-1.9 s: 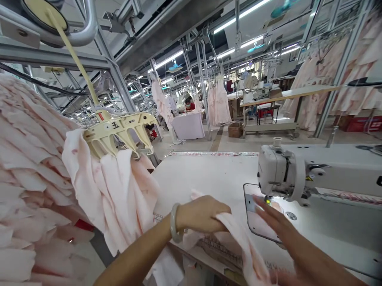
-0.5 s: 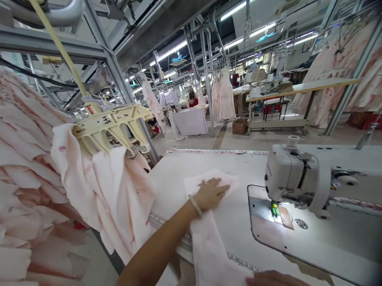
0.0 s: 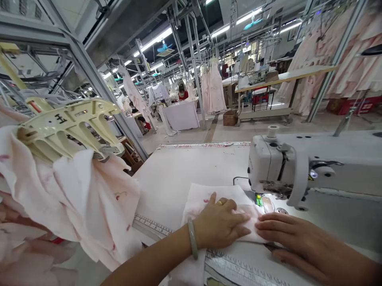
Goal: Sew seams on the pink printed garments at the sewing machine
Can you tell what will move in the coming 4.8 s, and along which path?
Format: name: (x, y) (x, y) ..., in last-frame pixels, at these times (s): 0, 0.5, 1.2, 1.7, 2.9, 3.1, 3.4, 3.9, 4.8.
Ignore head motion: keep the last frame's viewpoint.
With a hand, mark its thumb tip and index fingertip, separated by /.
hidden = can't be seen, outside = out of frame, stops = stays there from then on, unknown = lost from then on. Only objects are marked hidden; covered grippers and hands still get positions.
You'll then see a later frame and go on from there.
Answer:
small pink ruffled garment piece: (206, 218) (213, 221) (208, 211) (209, 210) (207, 205) (206, 204) (207, 201) (207, 201) (193, 227)
left hand: (250, 235)/(249, 217) (252, 244)/(260, 229) (246, 217)/(257, 210) (246, 214)/(256, 207) (246, 213)/(260, 216) (250, 216)/(259, 216) (248, 208)/(256, 207) (247, 206)/(255, 204) (212, 173)/(221, 170)
right hand: (272, 254)/(255, 236) (279, 248)/(285, 247) (276, 234)/(264, 216) unknown

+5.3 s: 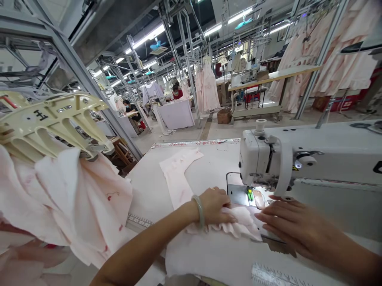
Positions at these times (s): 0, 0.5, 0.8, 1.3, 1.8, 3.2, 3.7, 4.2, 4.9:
small pink ruffled garment piece: (206, 234) (217, 235) (218, 235) (216, 236) (217, 232) (219, 217) (213, 206) (213, 206) (204, 221)
left hand: (236, 224)/(228, 209) (245, 205)/(241, 197) (247, 206)/(246, 205) (249, 216)/(251, 214) (244, 210)/(253, 207) (247, 213)/(248, 213) (241, 197)/(245, 194) (237, 197)/(247, 194) (196, 275)/(187, 266)

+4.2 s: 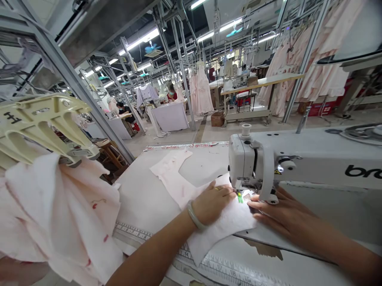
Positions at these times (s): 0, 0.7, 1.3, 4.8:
small pink ruffled garment piece: (204, 211) (193, 227) (211, 234) hidden
large pink printed garment: (78, 213) (78, 213) (78, 213) (163, 226)
left hand: (227, 200)/(237, 197) (185, 285)/(176, 276) (237, 243)/(235, 213) (186, 163)/(187, 164)
right hand: (255, 216)/(246, 206) outside/(216, 250) (250, 237)/(242, 232) (213, 224)/(194, 210)

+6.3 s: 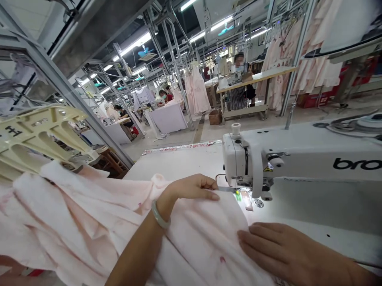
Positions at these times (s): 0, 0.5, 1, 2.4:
large pink printed garment: (179, 226) (170, 217) (168, 214) (172, 216)
left hand: (223, 200)/(216, 196) (236, 207)/(230, 207) (231, 205)/(223, 206) (233, 199)/(232, 199)
right hand: (262, 251)/(241, 244) (252, 234)/(245, 240) (256, 228)/(240, 229) (254, 214)/(240, 210)

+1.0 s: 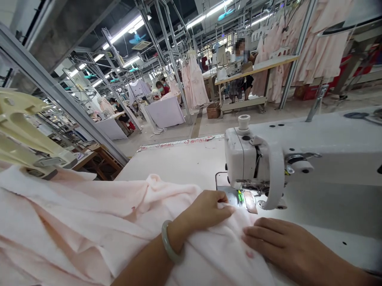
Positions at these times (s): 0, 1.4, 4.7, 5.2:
left hand: (233, 209)/(224, 210) (234, 201)/(233, 200) (214, 202)/(224, 194) (236, 217)/(234, 206)
right hand: (266, 244)/(244, 240) (260, 220)/(243, 215) unknown

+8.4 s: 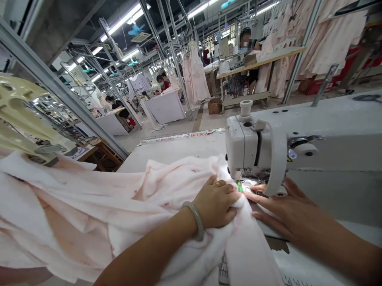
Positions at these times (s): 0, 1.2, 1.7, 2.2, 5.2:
large pink printed garment: (161, 205) (152, 217) (157, 211) (154, 211) (161, 237)
left hand: (234, 208)/(236, 203) (234, 227)/(239, 224) (230, 205)/(235, 209) (237, 231)/(246, 224) outside

